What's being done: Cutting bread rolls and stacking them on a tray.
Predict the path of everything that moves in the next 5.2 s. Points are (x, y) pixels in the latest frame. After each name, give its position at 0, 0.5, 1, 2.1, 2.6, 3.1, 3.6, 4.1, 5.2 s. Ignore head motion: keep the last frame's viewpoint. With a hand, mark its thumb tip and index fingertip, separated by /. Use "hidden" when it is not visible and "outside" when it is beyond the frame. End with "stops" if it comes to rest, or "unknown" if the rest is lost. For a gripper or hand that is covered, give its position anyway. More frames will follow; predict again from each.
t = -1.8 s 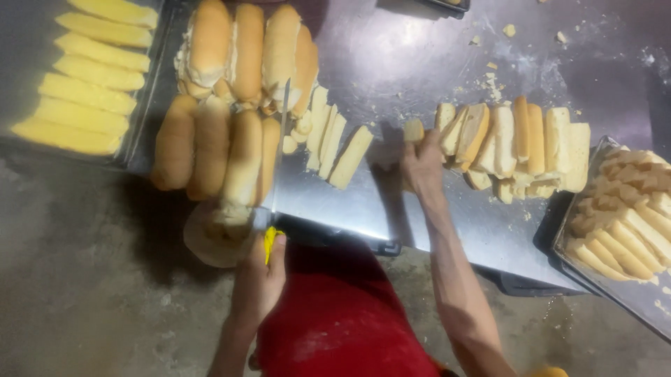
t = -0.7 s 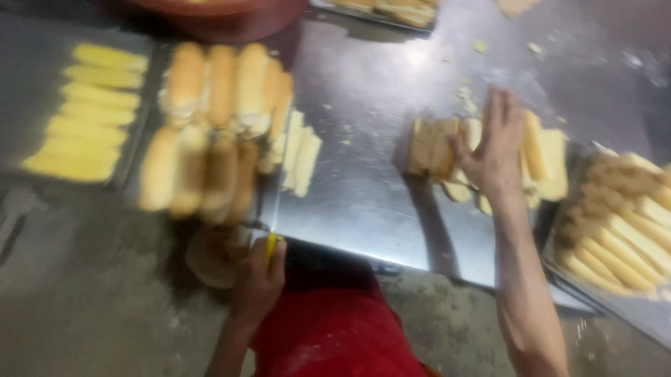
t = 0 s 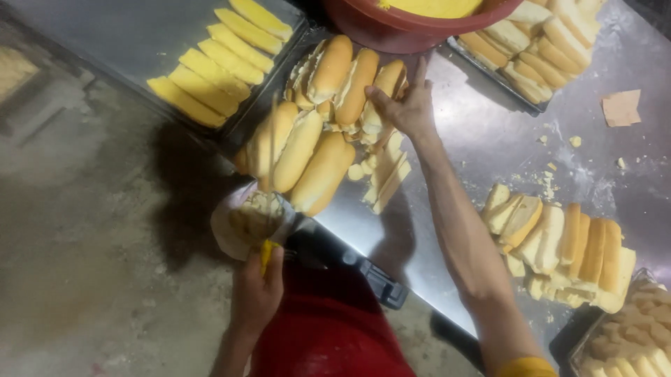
yellow-handled bread knife: (270, 188) (283, 183) (276, 171) (328, 177) (374, 217) (403, 201) (406, 190) (379, 227) (373, 209)
golden bread roll: (383, 96) (445, 189) (444, 200) (444, 200) (431, 216) (432, 214) (427, 210) (427, 206) (412, 196)
golden bread roll: (321, 173) (321, 173) (317, 171) (455, 200) (432, 196) (432, 195) (429, 193) (431, 193) (435, 200)
left hand: (276, 252)/(274, 253) (286, 239)/(288, 240) (297, 245)/(296, 246) (327, 248)/(325, 255) (361, 247)/(348, 240) (386, 232)/(374, 229) (377, 238)/(373, 238) (355, 265)/(350, 260) (352, 243)/(342, 246)
right hand: (374, 90)/(425, 59) (437, 190)/(462, 157) (308, 168)/(360, 131) (450, 187)/(473, 178) (407, 228)/(440, 179) (411, 216)/(440, 182) (406, 213)/(439, 180) (406, 209)/(438, 179) (398, 192)/(461, 185)

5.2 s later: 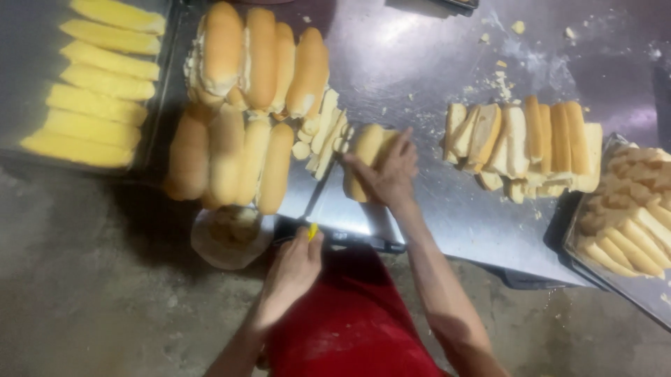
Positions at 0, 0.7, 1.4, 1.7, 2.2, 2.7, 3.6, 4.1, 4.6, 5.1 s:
yellow-handled bread knife: (329, 188) (356, 164) (342, 204) (334, 187) (325, 184) (320, 175) (347, 167) (351, 171) (342, 188) (335, 196)
golden bread roll: (364, 161) (383, 169) (381, 169) (391, 161) (395, 148) (347, 150) (360, 168) (357, 174) (354, 174) (350, 168)
golden bread roll: (389, 155) (382, 148) (381, 150) (397, 138) (422, 135) (419, 141) stops
left hand: (318, 232)/(312, 236) (347, 209)/(332, 201) (336, 249)/(325, 242) (326, 229)/(322, 234) (321, 224)/(316, 231) (320, 221)/(300, 215) (339, 227)/(330, 210) (337, 246)/(326, 221) (327, 250)/(321, 239) (325, 251)/(313, 242)
right hand: (349, 161)/(410, 129) (362, 185)/(385, 131) (361, 180)/(384, 131) (370, 175)/(396, 122) (394, 175)/(401, 134) (351, 149)/(353, 121) (363, 155)/(370, 129) (362, 157)/(369, 130) (358, 157)/(365, 130) (357, 156)/(363, 129)

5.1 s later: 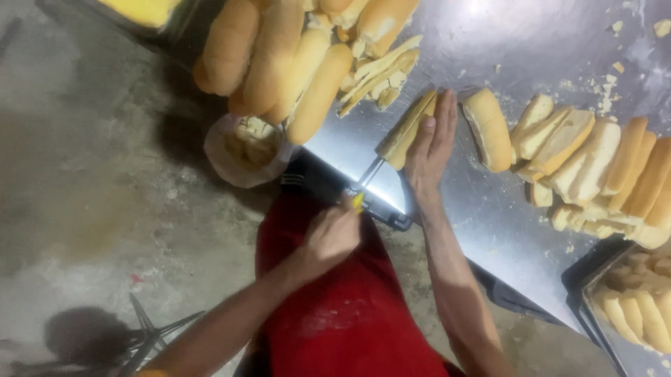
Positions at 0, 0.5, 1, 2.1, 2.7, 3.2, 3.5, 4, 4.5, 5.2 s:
yellow-handled bread knife: (388, 155) (377, 153) (386, 117) (400, 161) (396, 152) (426, 133) (434, 132) (423, 146) (440, 120) (441, 122)
golden bread roll: (411, 130) (413, 132) (433, 128) (430, 127) (430, 125) (440, 121) (437, 122) (436, 117) (438, 117) (443, 114)
left hand: (355, 208)/(347, 195) (346, 198)/(337, 192) (358, 178)/(347, 169) (371, 205)/(369, 180) (362, 208)/(355, 200) (399, 185)/(384, 166) (395, 192)/(386, 165) (386, 198)/(379, 175) (394, 182)/(387, 170) (391, 178)/(386, 168)
right hand: (431, 120)/(446, 91) (436, 117)/(453, 87) (429, 134)/(443, 121) (454, 112)/(471, 86) (451, 107)/(470, 83) (481, 112)/(488, 88) (468, 106)/(478, 81) (466, 102)/(476, 80) (466, 102)/(477, 82) (469, 102)/(484, 83)

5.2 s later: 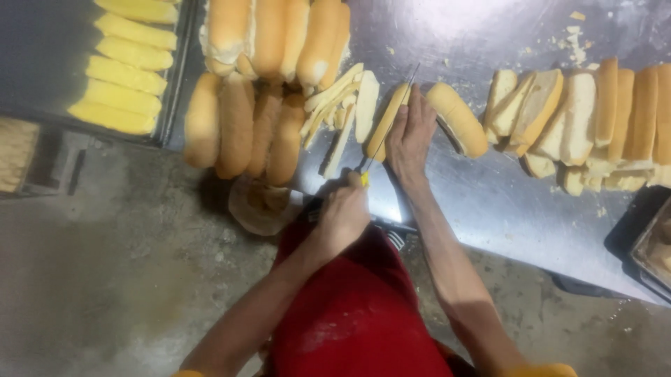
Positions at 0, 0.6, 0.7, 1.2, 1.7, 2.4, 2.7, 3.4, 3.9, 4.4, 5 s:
yellow-handled bread knife: (388, 131) (367, 163) (366, 154) (366, 162) (320, 197) (372, 168) (384, 162) (378, 158) (380, 156) (370, 185) (355, 154)
golden bread roll: (389, 123) (383, 129) (380, 124) (382, 126) (411, 121) (410, 149) (403, 149) (385, 154) (382, 154) (382, 156) (387, 151)
trimmed bread slice: hidden hidden hidden hidden (387, 109) (387, 101) (377, 99) stops
left hand: (357, 194)/(352, 186) (353, 206)/(343, 192) (353, 202)/(342, 190) (351, 211)/(343, 211) (305, 262)/(303, 266) (354, 226)/(344, 219) (367, 218)/(358, 213) (362, 221)/(352, 209) (364, 220)/(354, 211) (360, 235)/(345, 226) (350, 207)/(341, 203)
right hand: (404, 106)/(416, 84) (380, 118)/(395, 82) (379, 117)/(393, 82) (380, 114)/(394, 79) (421, 122)/(446, 93) (444, 142)/(457, 120) (415, 142)/(427, 117) (392, 141)/(400, 113) (390, 140)/(396, 111) (391, 141)/(398, 112) (404, 135)/(425, 106)

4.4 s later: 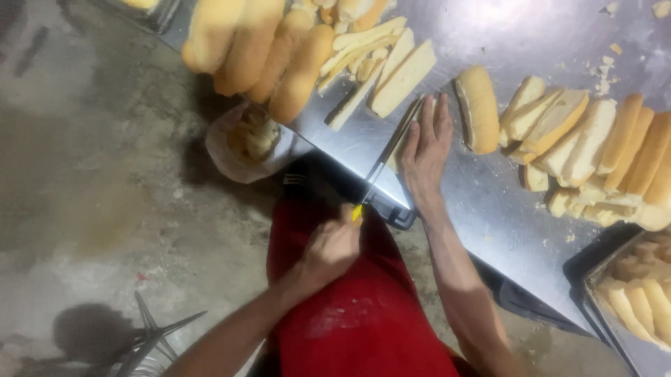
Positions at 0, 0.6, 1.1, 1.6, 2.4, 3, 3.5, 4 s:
yellow-handled bread knife: (386, 162) (377, 127) (384, 122) (397, 122) (339, 96) (385, 160) (373, 140) (386, 144)
golden bread roll: (405, 136) (413, 131) (451, 128) (592, 129) (584, 129) stops
trimmed bread slice: (404, 79) (404, 79) (404, 79) (404, 79) (403, 91) (482, 44) (401, 139) (397, 140)
left hand: (363, 211)/(350, 199) (359, 180)/(348, 175) (368, 179)/(357, 173) (372, 178)/(356, 166) (323, 179)/(308, 166) (344, 213)/(334, 200) (351, 196)/(339, 189) (357, 197)/(347, 196)
right hand: (416, 123)/(431, 94) (433, 120)/(459, 96) (438, 152)/(478, 109) (560, 137)/(610, 109) (411, 90)/(392, 54) (481, 69)/(484, 64) (422, 143)/(432, 130) (424, 130)/(438, 107)

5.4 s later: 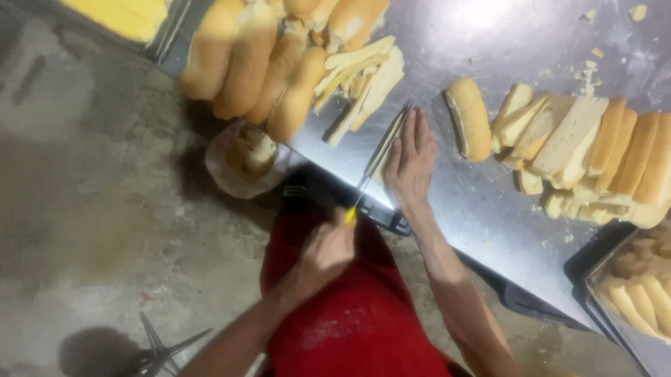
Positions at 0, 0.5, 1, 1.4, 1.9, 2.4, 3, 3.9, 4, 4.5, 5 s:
yellow-handled bread knife: (377, 165) (387, 144) (378, 108) (366, 113) (348, 134) (372, 136) (415, 122) (399, 141) (387, 164) (392, 153) (362, 129)
golden bread roll: (468, 118) (468, 118) (468, 118) (468, 118) (462, 110) (431, 130) (415, 134) (409, 132) (409, 132) (409, 131) (418, 137)
trimmed bread slice: (394, 150) (401, 150) (424, 134) (623, 145) (592, 146) stops
left hand: (352, 212)/(340, 208) (358, 198)/(351, 192) (356, 176)/(342, 166) (351, 174)/(338, 167) (334, 194)/(329, 195) (361, 192)/(343, 176) (390, 182)/(385, 184) (369, 207)/(363, 190) (365, 214)/(358, 197) (362, 222)/(356, 216) (337, 188)/(327, 178)
right hand: (400, 137)/(416, 109) (413, 134)/(427, 107) (409, 155)/(453, 124) (589, 158)/(640, 136) (444, 128)/(488, 89) (428, 118)/(469, 97) (429, 121)/(439, 92) (425, 115)/(438, 87) (425, 116)/(438, 88) (425, 114)/(438, 87) (434, 146)/(421, 107)

